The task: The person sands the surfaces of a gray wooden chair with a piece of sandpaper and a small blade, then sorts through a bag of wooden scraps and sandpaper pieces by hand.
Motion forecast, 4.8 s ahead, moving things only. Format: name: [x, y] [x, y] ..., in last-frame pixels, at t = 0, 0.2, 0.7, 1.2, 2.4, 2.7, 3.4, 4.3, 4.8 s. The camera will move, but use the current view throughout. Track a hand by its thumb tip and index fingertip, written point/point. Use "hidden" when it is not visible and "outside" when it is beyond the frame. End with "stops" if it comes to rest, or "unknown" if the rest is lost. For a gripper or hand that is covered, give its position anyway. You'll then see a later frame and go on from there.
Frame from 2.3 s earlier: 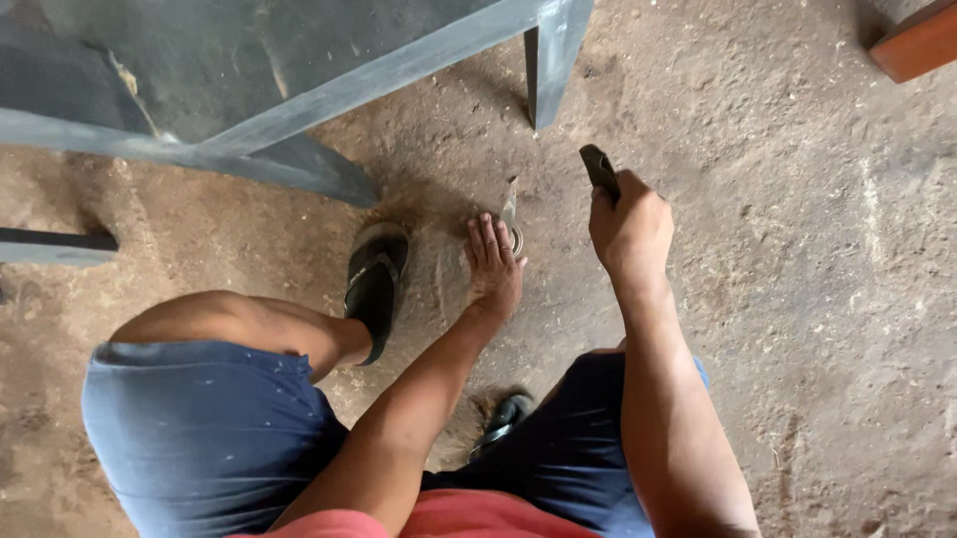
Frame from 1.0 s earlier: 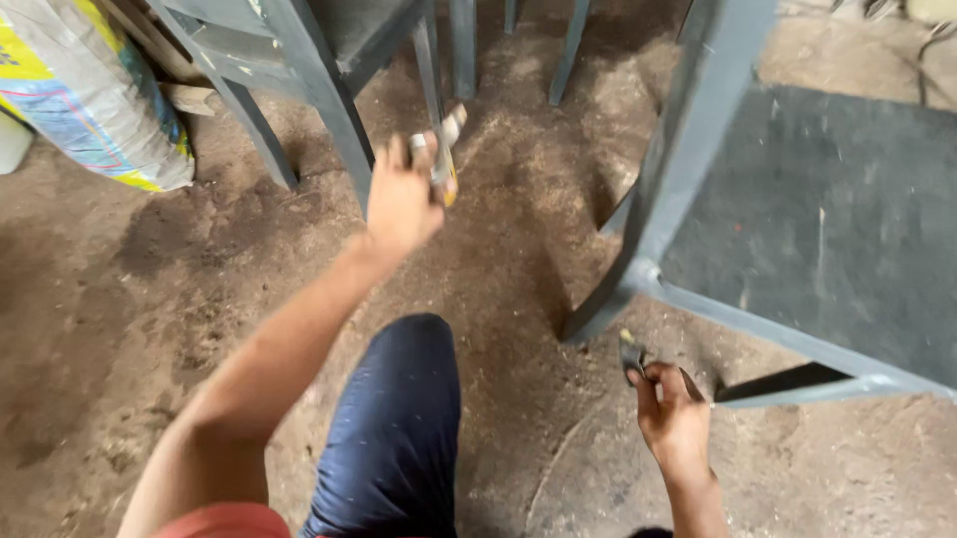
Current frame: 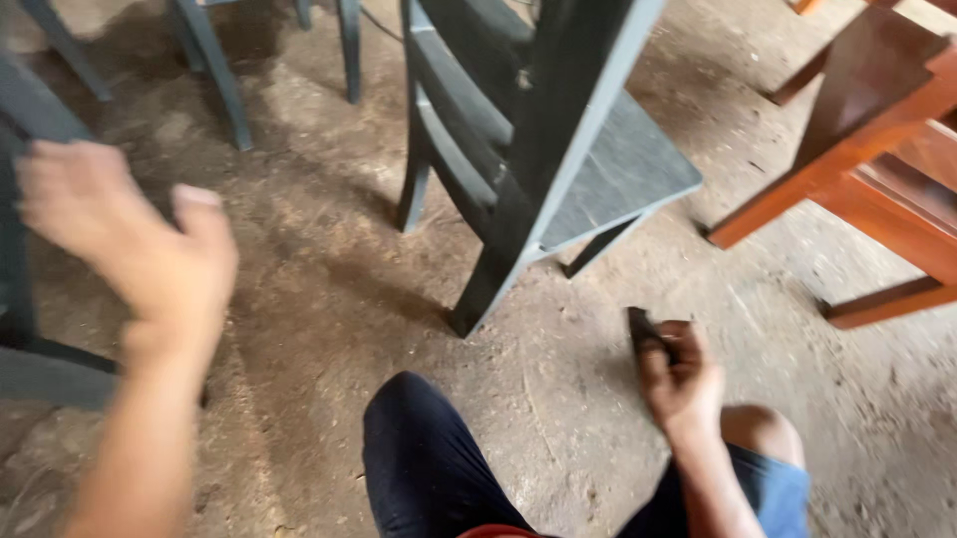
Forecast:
gray wooden chair: [546, 157] [546, 157] [486, 161] [480, 197] [458, 201] [462, 164] [438, 117] [438, 117] [430, 104]
folded yellow and dark sandpaper: [648, 333] [618, 331] [680, 296] [471, 267] [611, 171] [603, 124] [407, 216] [526, 152] [591, 122]
left hand: [164, 187]/[66, 139] [594, 224]/[515, 142] [368, 85]/[320, 4] [315, 61]/[293, 13] [489, 375]/[472, 305] [475, 310]/[446, 240] [412, 107]/[364, 97] [431, 115]/[366, 90] [420, 103]/[354, 86]
right hand: [649, 336]/[658, 324] [600, 343]/[628, 343] [686, 308]/[686, 290] [546, 262]/[523, 235] [613, 181]/[618, 190] [605, 125]/[611, 141] [443, 219]/[431, 188] [540, 145]/[547, 120] [576, 119]/[576, 101]

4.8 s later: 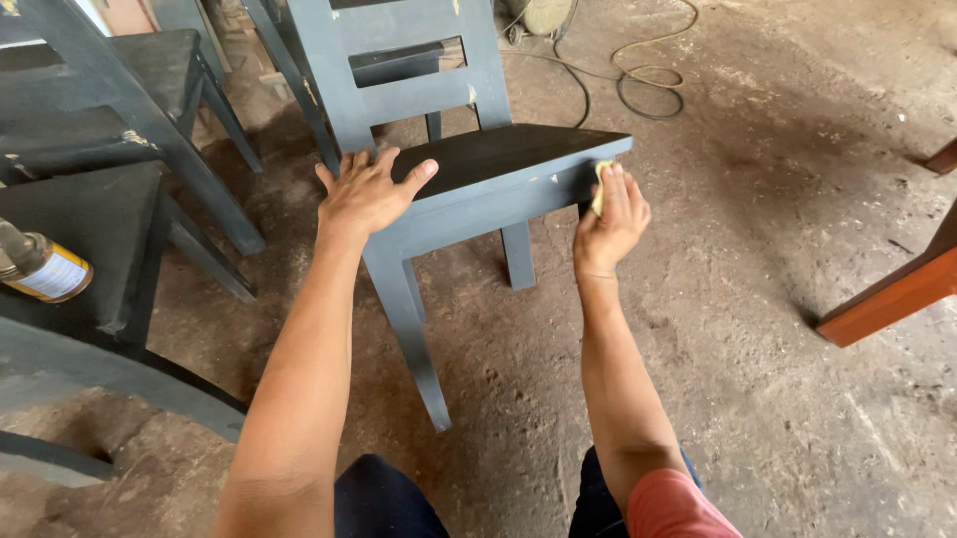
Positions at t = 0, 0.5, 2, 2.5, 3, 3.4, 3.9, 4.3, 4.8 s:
gray wooden chair: [461, 164] [455, 167] hidden [476, 194] [463, 194] [449, 189] [451, 178] [466, 178] [468, 180]
folded yellow and dark sandpaper: [603, 185] [565, 175] [428, 365] [480, 470] [436, 395] [419, 364] [401, 301] [582, 226] [546, 210]
left hand: [433, 165]/[394, 149] [408, 153]/[398, 153] unknown
right hand: [588, 182]/[588, 166] [574, 194]/[569, 150] [436, 362]/[412, 343] [478, 454]/[463, 446] [429, 381]/[429, 357] [413, 350]/[414, 326] [400, 307]/[398, 289] [567, 241]/[566, 228] [549, 211]/[553, 187]

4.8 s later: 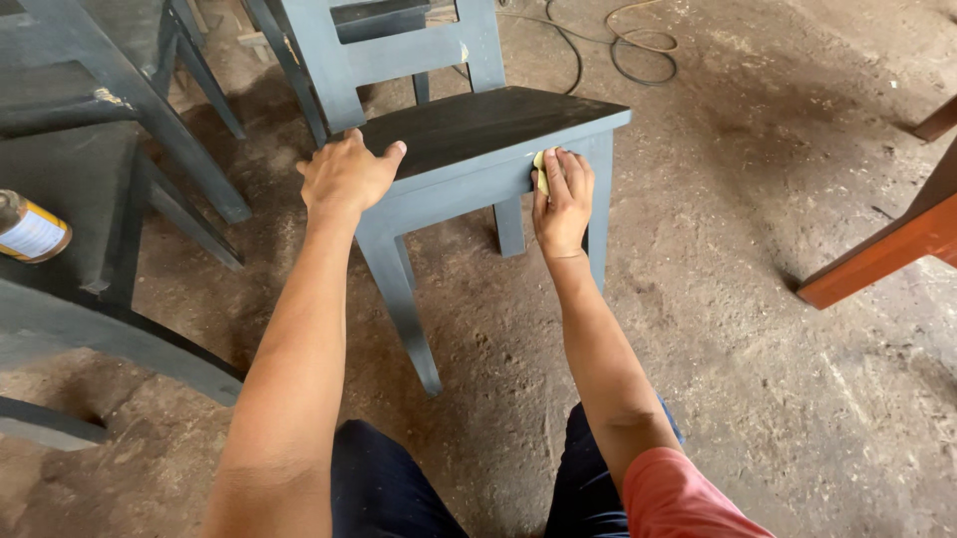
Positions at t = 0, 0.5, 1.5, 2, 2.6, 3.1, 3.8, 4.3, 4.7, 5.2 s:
gray wooden chair: [461, 142] [459, 142] [455, 136] [439, 133] [443, 143] [473, 148] [457, 164] stops
folded yellow and dark sandpaper: [541, 172] [526, 176] [527, 190] [479, 140] [548, 161] [544, 185] [513, 211] [530, 207] [505, 211] [532, 204]
left hand: [400, 144]/[352, 133] [399, 147]/[357, 136] [402, 145]/[361, 137] [404, 150]/[362, 142] [444, 213]/[408, 161] [436, 208]/[407, 183] [461, 156]/[417, 163] [438, 154]/[413, 154] [433, 159]/[416, 156] [430, 163]/[415, 161]
right hand: [545, 173]/[549, 148] [531, 181]/[522, 168] [531, 189]/[522, 185] [484, 153]/[492, 149] [549, 150]/[545, 135] [543, 172]/[560, 167] [505, 192]/[515, 184] [511, 190]/[524, 187] [503, 192]/[514, 186] [500, 203]/[503, 203]

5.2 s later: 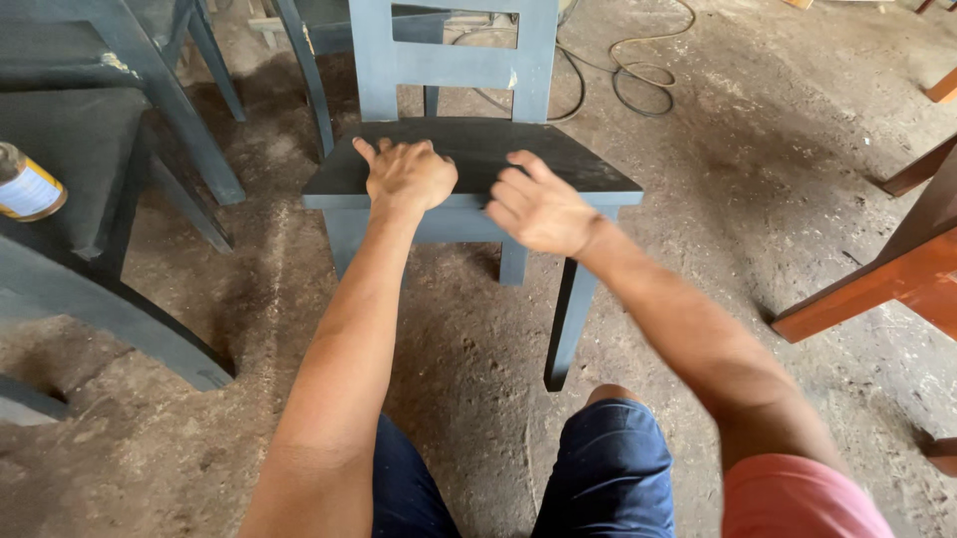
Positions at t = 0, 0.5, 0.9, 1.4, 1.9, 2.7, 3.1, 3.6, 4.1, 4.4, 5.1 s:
gray wooden chair: [470, 161] [479, 162] [484, 166] [483, 160] [502, 154] [505, 163] [502, 159] stops
folded yellow and dark sandpaper: [541, 217] [570, 215] [550, 241] [597, 246] [629, 226] [612, 204] [560, 197] [523, 216] [564, 195] [550, 198] [567, 193]
left hand: [442, 160]/[425, 155] [453, 156]/[427, 159] [453, 148]/[426, 154] [498, 174]/[458, 148] [513, 243]/[509, 179] [526, 160]/[480, 157] stops
right hand: [509, 211]/[512, 212] [575, 211]/[582, 215] [572, 226]/[572, 219] [587, 270]/[624, 232] [617, 245]/[657, 216] [601, 223]/[620, 193] [565, 207]/[572, 185] [538, 230]/[534, 207] [558, 205]/[581, 180] [550, 214]/[573, 185] [561, 204]/[576, 182]

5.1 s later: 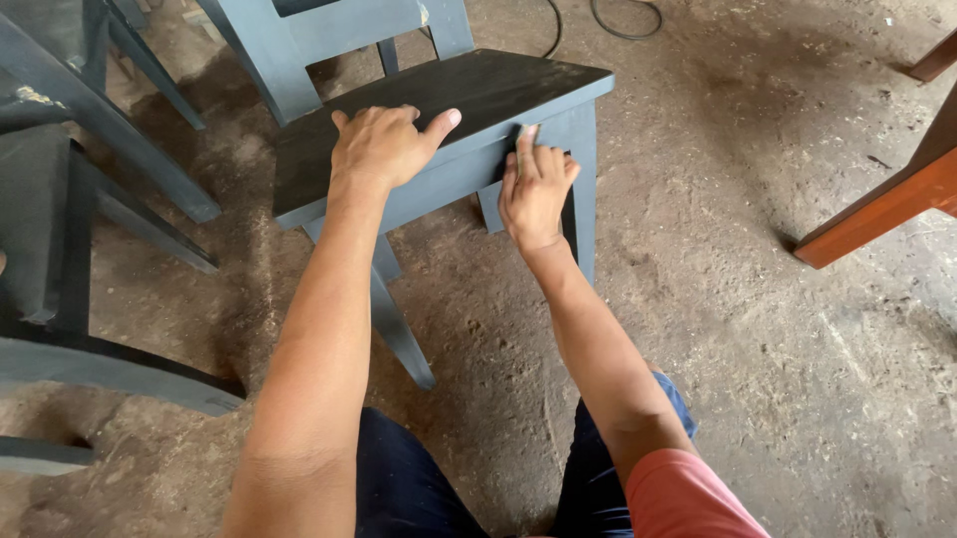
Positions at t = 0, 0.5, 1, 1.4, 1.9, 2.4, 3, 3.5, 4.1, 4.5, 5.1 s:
gray wooden chair: [434, 123] [433, 121] [436, 121] [436, 121] [434, 123] [436, 124] [427, 121] [421, 120] [423, 126] [430, 144] [460, 145]
folded yellow and dark sandpaper: [519, 143] [539, 146] [527, 147] [599, 135] [556, 131] [380, 219] [383, 232] [477, 231] [583, 222] [561, 277] [577, 210]
left hand: [457, 115]/[416, 121] [455, 115]/[413, 119] [451, 115]/[408, 116] [447, 110]/[404, 111] [438, 105]/[403, 107] [437, 100]/[403, 107] [437, 94]/[397, 100] [433, 100]/[394, 100] [428, 102]/[394, 99] [434, 102]/[397, 97] [453, 116]/[417, 108]
right hand: [515, 157]/[526, 129] [528, 160]/[524, 161] [533, 138]/[541, 130] [570, 137]/[583, 119] [541, 150]/[558, 118] [405, 241]/[384, 214] [402, 231]/[391, 227] [489, 237]/[473, 235] [585, 229]/[581, 206] [571, 298]/[574, 266] [582, 244]/[578, 203]

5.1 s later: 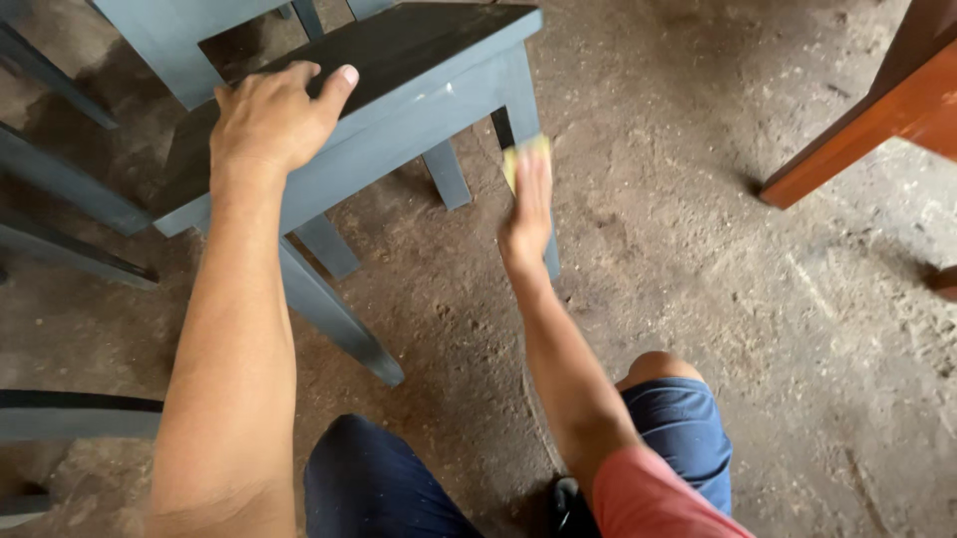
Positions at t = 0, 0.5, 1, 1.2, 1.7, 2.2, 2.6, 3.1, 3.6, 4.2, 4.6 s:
gray wooden chair: [366, 105] [319, 102] [312, 101] [290, 116] [312, 111] [304, 117] [270, 139] [282, 131] [290, 117] [274, 132] [286, 130]
folded yellow and dark sandpaper: [525, 161] [496, 117] [504, 127] [452, 175] [298, 94] [160, 135] [398, 146] [14, 318] [95, 292] [385, 185] [294, 210]
left hand: [344, 69]/[306, 63] [318, 64]/[281, 61] [307, 70]/[277, 63] [333, 91]/[295, 64] [270, 91]/[275, 92] [188, 134]/[158, 76] [375, 179]/[390, 126] [58, 312]/outside [135, 290]/[73, 278] [348, 209]/[378, 170] [288, 234]/[310, 193]
right hand: [537, 199]/[524, 154] [513, 189]/[470, 171] [546, 171]/[536, 165] [463, 154]/[455, 156] outside [436, 50]/[462, 45] [418, 66]/[435, 66] [423, 59]/[453, 52] [424, 57]/[454, 45] [419, 40]/[447, 38] [421, 33]/[458, 36]

